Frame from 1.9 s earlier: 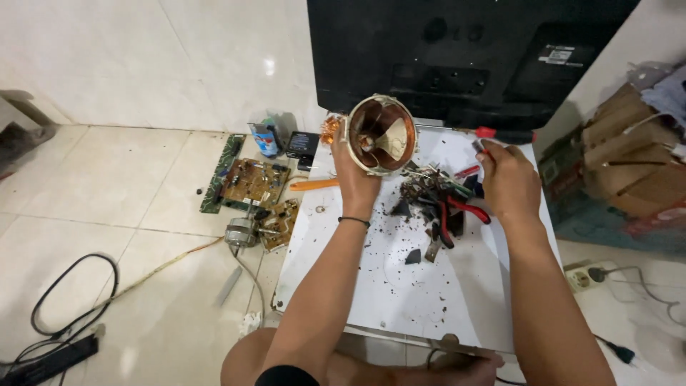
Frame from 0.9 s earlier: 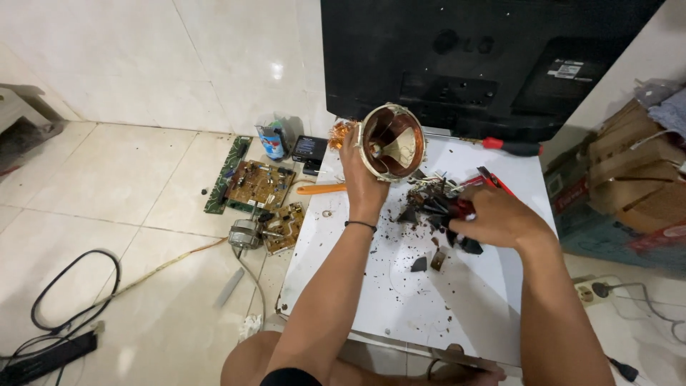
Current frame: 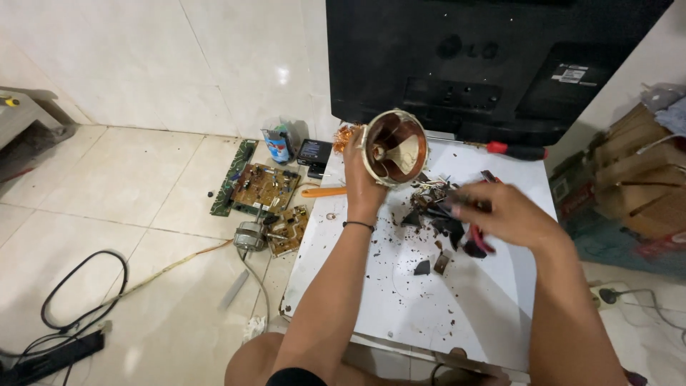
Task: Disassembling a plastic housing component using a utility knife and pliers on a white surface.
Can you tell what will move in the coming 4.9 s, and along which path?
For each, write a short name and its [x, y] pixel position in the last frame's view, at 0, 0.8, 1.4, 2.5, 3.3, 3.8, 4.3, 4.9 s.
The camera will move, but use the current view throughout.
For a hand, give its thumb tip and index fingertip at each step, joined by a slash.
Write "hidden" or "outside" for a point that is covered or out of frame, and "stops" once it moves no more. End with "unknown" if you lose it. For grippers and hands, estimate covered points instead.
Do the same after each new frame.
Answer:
cone-shaped plastic yoke with copper coils: [394, 148] [400, 153] [398, 153] [418, 172] [417, 171] [408, 170] stops
red and black cutting pliers: [472, 225] [456, 247] stops
small dark-handled screwdriver: hidden [462, 200] [459, 186] [455, 171] [482, 177] [470, 186] [473, 189] [458, 188]
left hand: [402, 162]/[378, 131] [402, 164]/[385, 137] [403, 165]/[383, 137] [408, 158]/[417, 143] [427, 181]/[416, 134] [419, 168]/[404, 147] [416, 171]/[408, 151] [416, 167]/[402, 144]
right hand: [456, 212]/[455, 202] [470, 197]/[464, 192] [469, 186]/[458, 178] [459, 183]/[446, 160] [483, 182]/[464, 169] [473, 187]/[454, 173] [473, 194]/[456, 181] [461, 192]/[446, 179]

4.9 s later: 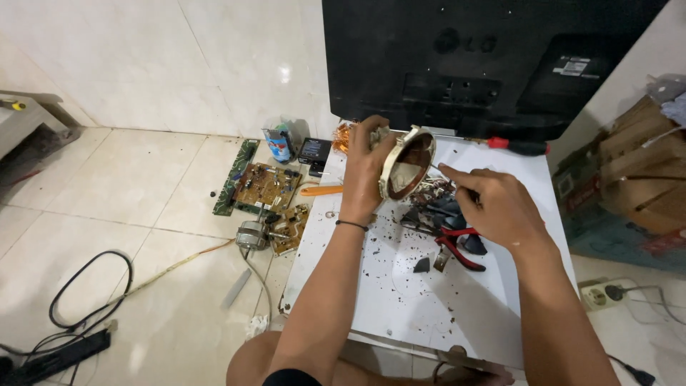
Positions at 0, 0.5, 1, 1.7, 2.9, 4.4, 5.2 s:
cone-shaped plastic yoke with copper coils: [405, 164] [401, 161] [408, 163] [388, 145] [386, 153] [392, 163] [398, 165]
small dark-handled screwdriver: [459, 183] [466, 181] [435, 181] [481, 176] [464, 169] [460, 190] [439, 201]
left hand: [416, 163]/[401, 140] [412, 156]/[397, 136] [392, 148]/[404, 139] [397, 151]/[368, 129] [385, 153]/[376, 126] [404, 182]/[381, 143] [401, 165]/[395, 138]
right hand: [462, 188]/[446, 175] [465, 188]/[446, 175] [441, 193]/[428, 174] [486, 184]/[474, 167] [461, 172]/[449, 150] [452, 191]/[436, 182] [444, 203]/[424, 197]

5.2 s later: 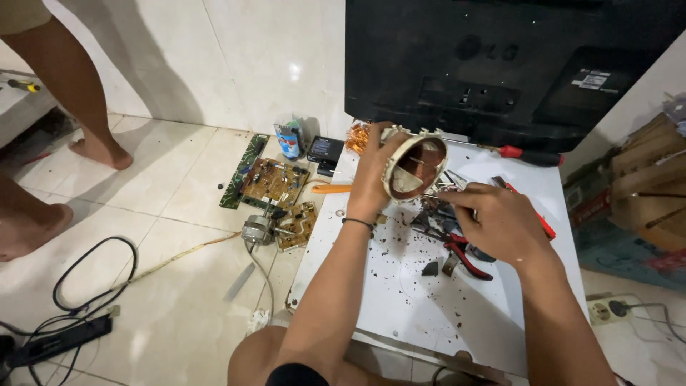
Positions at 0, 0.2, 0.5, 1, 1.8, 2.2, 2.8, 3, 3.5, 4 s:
cone-shaped plastic yoke with copper coils: [415, 166] [414, 166] [405, 158] [378, 144] [384, 147] [376, 145] [405, 163] [413, 166] [386, 150] [404, 156]
small dark-handled screwdriver: [456, 205] [452, 207] [449, 202] [434, 202] [429, 207] [425, 209] [443, 208] [440, 211] [413, 217] [429, 206]
left hand: [418, 166]/[414, 138] [419, 166]/[415, 138] [410, 156]/[398, 128] [383, 149]/[355, 128] [353, 134]/[357, 129] [371, 141]/[356, 130] [393, 132]/[390, 125] [402, 132]/[397, 119] [381, 142]/[369, 120] [407, 145]/[394, 124]
right hand: [461, 207]/[441, 200] [452, 214]/[433, 205] [443, 207]/[426, 196] [428, 198]/[413, 181] [426, 201]/[410, 182] [420, 202]/[406, 182] [439, 213]/[425, 204] [430, 217]/[413, 204] [411, 218]/[395, 198] [422, 211]/[411, 199]

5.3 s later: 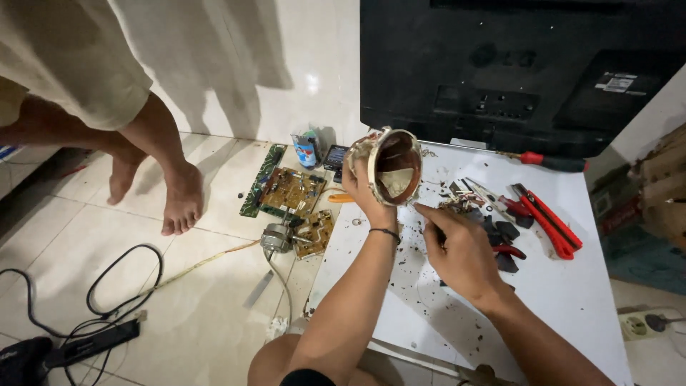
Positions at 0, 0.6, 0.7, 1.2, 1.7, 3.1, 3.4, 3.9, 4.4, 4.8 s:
cone-shaped plastic yoke with copper coils: [392, 166] [388, 169] [398, 177] [397, 177] [384, 171] [412, 177] [386, 172] [411, 179] [390, 175] [403, 178]
small dark-handled screwdriver: [432, 225] [430, 225] [434, 226] [436, 228] [420, 242] [442, 230] [420, 234] [440, 234] [419, 240] [430, 235]
left hand: [364, 153]/[369, 145] [355, 155]/[361, 156] [367, 154]/[373, 157] [363, 153]/[375, 158] [348, 166]/[351, 154] [392, 174]/[377, 159] [350, 162]/[365, 157] [385, 176]/[391, 164] [365, 163]/[377, 159] [369, 186]/[368, 165]
right hand: [429, 221]/[414, 206] [423, 226]/[408, 219] [430, 229]/[415, 223] [424, 225]/[410, 218] [415, 235]/[404, 218] [427, 227]/[419, 227] [411, 231]/[402, 227] [421, 227]/[417, 228] [411, 231]/[399, 227] [412, 228]/[407, 227]

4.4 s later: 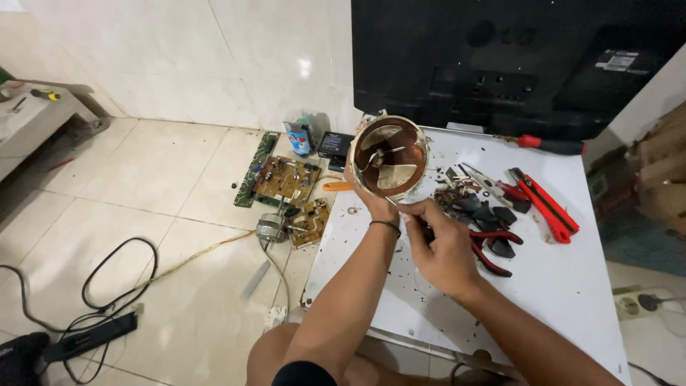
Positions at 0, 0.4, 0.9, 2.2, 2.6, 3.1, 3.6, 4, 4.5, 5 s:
cone-shaped plastic yoke with copper coils: [388, 155] [401, 158] [400, 155] [386, 157] [401, 165] [384, 157] [394, 170] [390, 158] [396, 167] [386, 158]
small dark-handled screwdriver: [419, 223] [430, 217] [422, 219] [425, 218] [435, 217] [421, 228] [424, 227] [418, 228] [424, 222] [422, 222]
left hand: [362, 143]/[374, 139] [366, 168]/[365, 146] [391, 168]/[366, 154] [348, 132]/[360, 133] [376, 139]/[382, 140] [343, 138]/[355, 138] [370, 132]/[387, 138] [350, 136]/[364, 136] [365, 139]/[365, 138] [344, 131]/[360, 130]

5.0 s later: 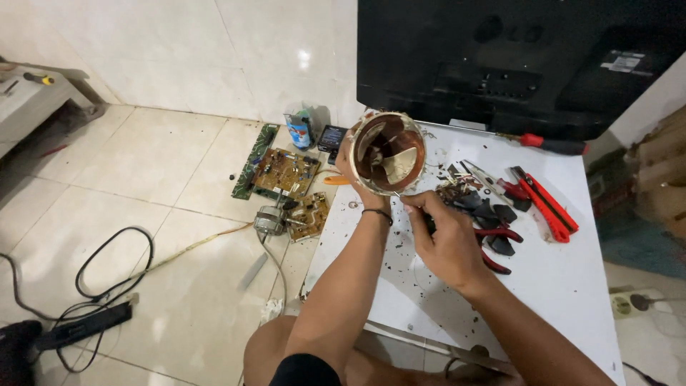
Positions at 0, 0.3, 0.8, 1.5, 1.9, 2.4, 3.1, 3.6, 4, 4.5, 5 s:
cone-shaped plastic yoke with copper coils: [387, 153] [397, 153] [416, 161] [405, 154] [420, 160] [404, 152] [389, 151] [391, 153] [401, 158] [400, 157] [420, 164]
small dark-handled screwdriver: [422, 217] [433, 214] [454, 211] [434, 208] [448, 206] [430, 204] [463, 185] [462, 184] [460, 192] [450, 193] [456, 198]
left hand: [345, 125]/[361, 124] [355, 122]/[372, 126] [379, 124]/[399, 128] [357, 123]/[380, 124] [374, 124]/[401, 125] [358, 123]/[383, 122] [345, 129]/[362, 128] [346, 126]/[366, 128] [352, 125]/[373, 128] [360, 129]/[376, 136] [389, 124]/[405, 129]
right hand: [410, 205]/[403, 202] [416, 208]/[411, 207] [436, 206]/[430, 208] [420, 198]/[416, 195] [430, 203]/[429, 204] [419, 201]/[417, 201] [457, 182]/[456, 184] [456, 186]/[458, 189] [458, 193]/[458, 194] [448, 186]/[450, 192] [447, 195]/[445, 210]

